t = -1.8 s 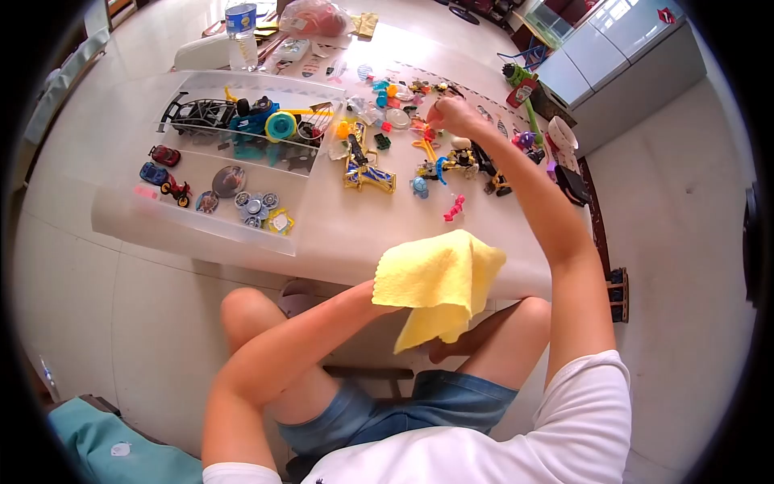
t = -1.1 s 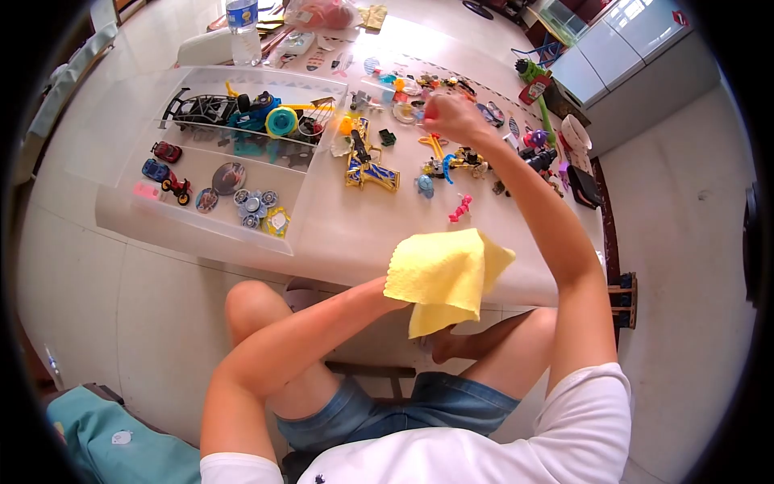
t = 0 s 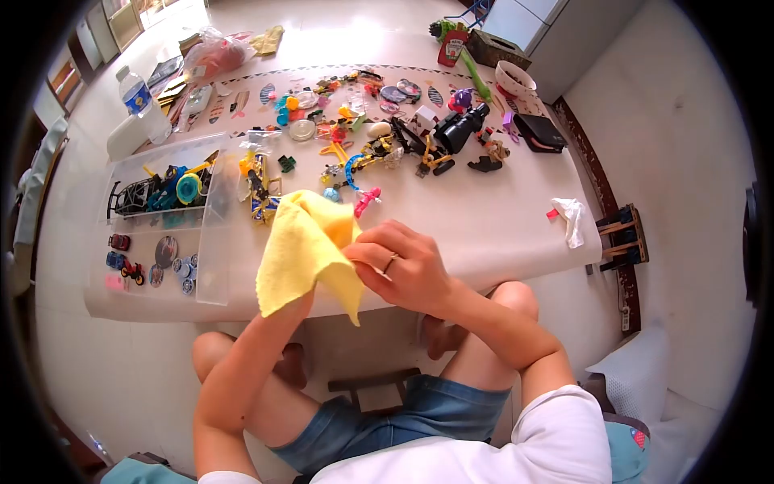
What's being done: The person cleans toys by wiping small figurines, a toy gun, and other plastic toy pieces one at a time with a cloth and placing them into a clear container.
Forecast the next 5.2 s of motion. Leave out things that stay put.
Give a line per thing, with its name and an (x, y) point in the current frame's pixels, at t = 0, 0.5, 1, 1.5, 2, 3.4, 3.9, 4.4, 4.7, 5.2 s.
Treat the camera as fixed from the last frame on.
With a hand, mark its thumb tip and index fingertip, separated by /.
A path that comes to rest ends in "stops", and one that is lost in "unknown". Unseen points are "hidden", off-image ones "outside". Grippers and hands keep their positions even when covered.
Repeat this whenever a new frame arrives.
yellow cleaning cloth: (306, 250) (348, 282) (335, 283) (329, 279) (344, 290) (343, 286) (353, 289) (343, 306) (350, 313) (352, 314)
yellow, blue and red block figurine: (347, 193) (374, 238) (380, 250) (385, 252) (390, 249) (379, 261) (382, 268) (400, 280) stops
left hand: (302, 234)/(307, 210) (368, 256)/(366, 234) (368, 279)/(364, 243) (361, 285)/(358, 240) (354, 271)/(365, 249) (362, 258)/(375, 244) (366, 264)/(381, 246) (374, 316)/(376, 281) (372, 335)/(378, 296) (380, 329)/(386, 290)
right hand: (359, 260)/(352, 249) (408, 241)/(408, 233) (385, 268)/(379, 234) (390, 262)/(385, 235) (402, 252)/(394, 232) (398, 256)/(384, 242) (396, 268)/(392, 247) (400, 294)/(392, 259) (389, 296)/(393, 268) (390, 291)/(386, 258)

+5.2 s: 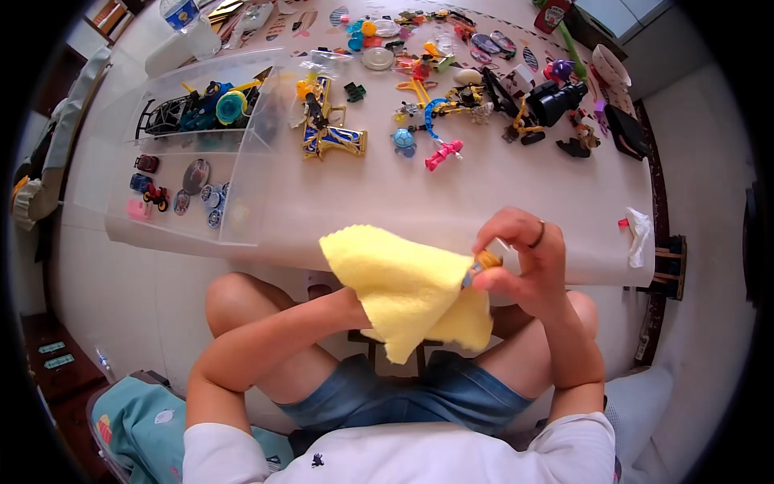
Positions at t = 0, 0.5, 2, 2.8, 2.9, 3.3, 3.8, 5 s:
yellow cleaning cloth: (406, 289) (387, 247) (405, 291) (403, 284) stops
yellow, blue and red block figurine: (478, 269) (455, 248) (463, 248) (473, 245) (471, 234) (468, 230) (470, 228) (454, 232)
left hand: (436, 314)/(453, 269) (435, 268)/(441, 228) (425, 280)/(443, 247) (436, 283)/(450, 240) (429, 283)/(442, 241) (430, 283)/(440, 242) (416, 267)/(426, 231) (438, 295)/(450, 257)
right hand: (468, 282)/(474, 240) (464, 244)/(475, 211) (489, 245)/(482, 214) (507, 241)/(502, 210) (497, 241)/(489, 210) (492, 231)/(476, 204) (512, 224)/(496, 198) (468, 254)/(471, 225)

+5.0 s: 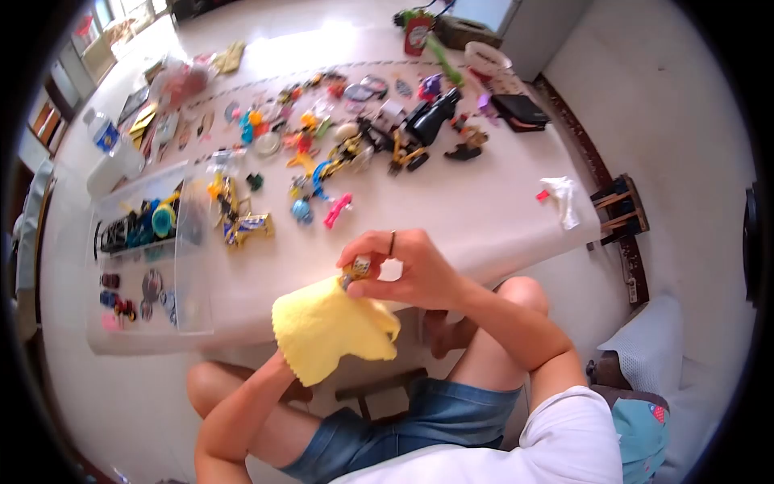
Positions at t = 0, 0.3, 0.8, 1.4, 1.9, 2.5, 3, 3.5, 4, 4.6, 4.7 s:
yellow cleaning cloth: (329, 325) (325, 316) (319, 322) (315, 321) (330, 327) (315, 354) (364, 353) (376, 354) (375, 354) (384, 347) (387, 345)
yellow, blue and red block figurine: (354, 273) (356, 263) (350, 278) (352, 261) (246, 169) (159, 284) (172, 277) stops
flat black plastic strip: (227, 208) (227, 208) (227, 208) (227, 208) (227, 208) (227, 208) (227, 208) (225, 211) (295, 232) stops
left hand: (363, 330)/(361, 295) (353, 319)/(350, 286) (341, 307)/(347, 276) (334, 304)/(341, 282) (361, 343)/(372, 312) (325, 357)/(340, 347) (379, 379)/(393, 360) (386, 371)/(400, 352) (391, 372)/(407, 353) (404, 366)/(416, 348) (406, 365)/(419, 348)
right hand: (354, 287)/(347, 264) (357, 276)/(349, 251) (350, 300)/(342, 268) (349, 269)/(346, 246) (228, 171)/(216, 143) (147, 281)/(142, 287) (187, 205)/(177, 197) (223, 216)/(215, 204) (297, 194)/(292, 193) (402, 128)/(402, 103) (402, 136)/(401, 105)

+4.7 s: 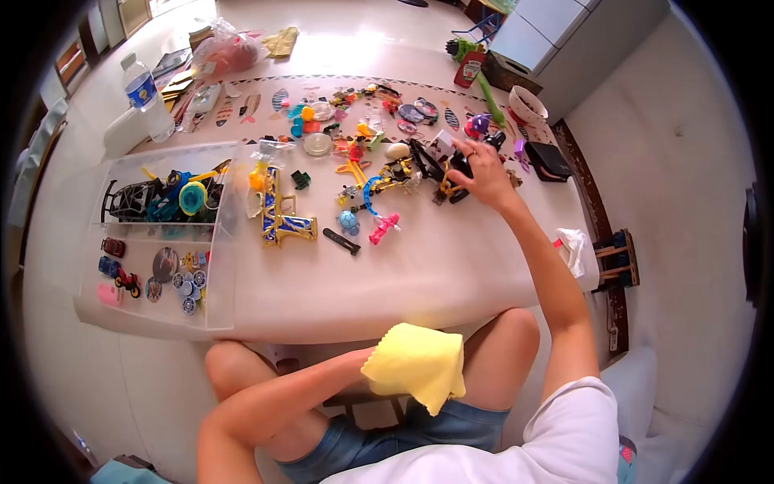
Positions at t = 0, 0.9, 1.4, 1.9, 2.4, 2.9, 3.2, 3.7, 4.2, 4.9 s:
yellow cleaning cloth: (416, 363) (413, 380) (417, 369) (417, 367) (416, 374) (415, 376) (416, 379) (376, 328) (353, 319) (364, 311)
blue toy turtle: (348, 223) (348, 223) (348, 223) (348, 223) (348, 223) (348, 223) (348, 220) (411, 202) (411, 244) (411, 290)
black toy scope: (472, 157) (454, 203) (454, 219) stops
white and maroon block toy: (441, 144) (441, 144) (441, 144) (410, 154) (449, 162) stops
small brown figurine: (510, 182) (510, 182) (514, 181) (500, 198) stops
black and yellow mechanical toy: (449, 189) (420, 220) (416, 216) (416, 216) (416, 216) (412, 230) stops
left hand: (432, 383)/(445, 368) (419, 401)/(440, 388) (427, 388)/(440, 373) (432, 389)/(449, 367) (428, 386)/(441, 370) (421, 384)/(435, 370) (415, 381)/(433, 366) (375, 314)/(396, 287) (356, 296)/(368, 275) (384, 302)/(383, 267)
right hand: (454, 170)/(459, 140) (456, 231)/(460, 197) (528, 187)/(519, 181) (430, 187)/(425, 157) (443, 168)/(448, 165) (396, 218)/(390, 209) (350, 232)/(343, 212) (410, 226)/(401, 189) (411, 327)/(394, 298) (424, 312)/(423, 285)

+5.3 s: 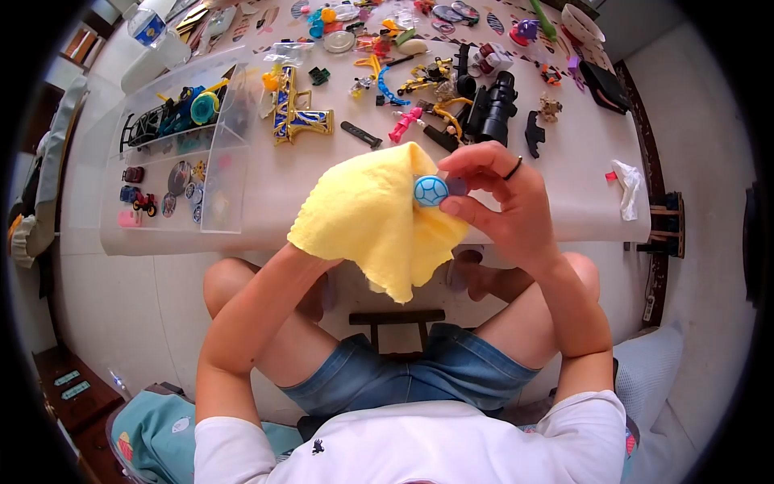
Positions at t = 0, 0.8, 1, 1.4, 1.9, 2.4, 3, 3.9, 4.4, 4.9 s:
yellow cleaning cloth: (376, 215) (382, 223) (376, 218) (376, 219) (380, 218) (368, 197) (405, 204) (385, 207) (386, 200) (388, 201)
blue toy turtle: (434, 190) (439, 182) (443, 179) (447, 182) (448, 197) (471, 174) (530, 115) (447, 181) stops
left hand: (399, 202)/(406, 165) (417, 219)/(425, 175) (408, 221)/(413, 175) (396, 232)/(405, 186) (408, 220)/(411, 179) (387, 201)/(397, 171) (327, 167)/(388, 166) (403, 199)/(394, 186) (394, 189)/(394, 177) (393, 193)/(399, 175)
right hand: (442, 206)/(443, 167) (438, 198)/(427, 161) (436, 205)/(428, 157) (435, 200)/(435, 159) (439, 205)/(432, 173) (482, 167)/(466, 155) (518, 132)/(514, 111) (434, 199)/(437, 164) (434, 192)/(443, 158) (430, 196)/(440, 166)

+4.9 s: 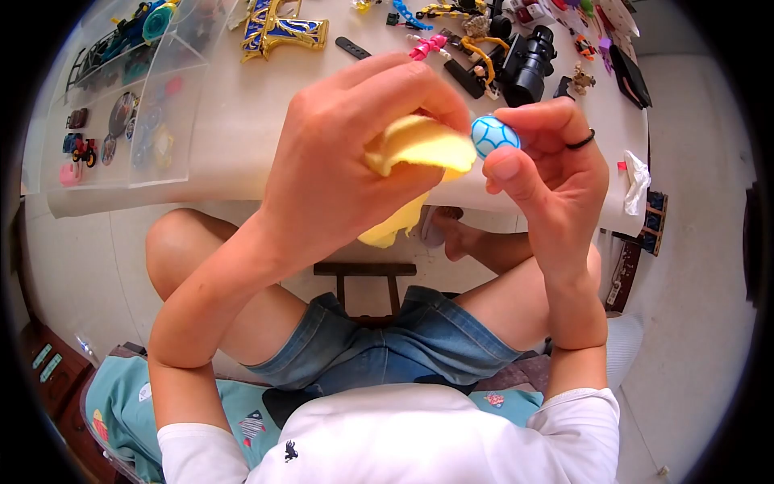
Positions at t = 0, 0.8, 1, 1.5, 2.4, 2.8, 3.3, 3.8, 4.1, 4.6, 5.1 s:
yellow cleaning cloth: (417, 151) (404, 153) (408, 152) (403, 164) (395, 177) (391, 166) (391, 166) (390, 170) (395, 177) (376, 141) (383, 155)
blue toy turtle: (492, 137) (470, 137) (469, 141) (472, 159) (472, 173) (477, 171) (467, 161) (481, 161) (456, 182) (486, 139) (455, 208)
left hand: (423, 140)/(447, 114) (423, 142)/(431, 113) (420, 147)/(431, 118) (433, 132)/(424, 103) (426, 164)/(430, 142) (439, 150)/(422, 133) (436, 139)/(426, 125) (425, 152)/(439, 134) (425, 170)/(441, 152) (372, 46)/(381, 44) (414, 82)/(410, 77)
right hand: (496, 158)/(504, 116) (477, 152)/(477, 122) (471, 156)/(473, 129) (486, 169)/(475, 138) (485, 192)/(489, 142) (491, 194)/(501, 140) (471, 189)/(492, 142) (486, 190)/(509, 143) (468, 203)/(478, 157) (501, 157)/(518, 118) (476, 198)/(445, 141)

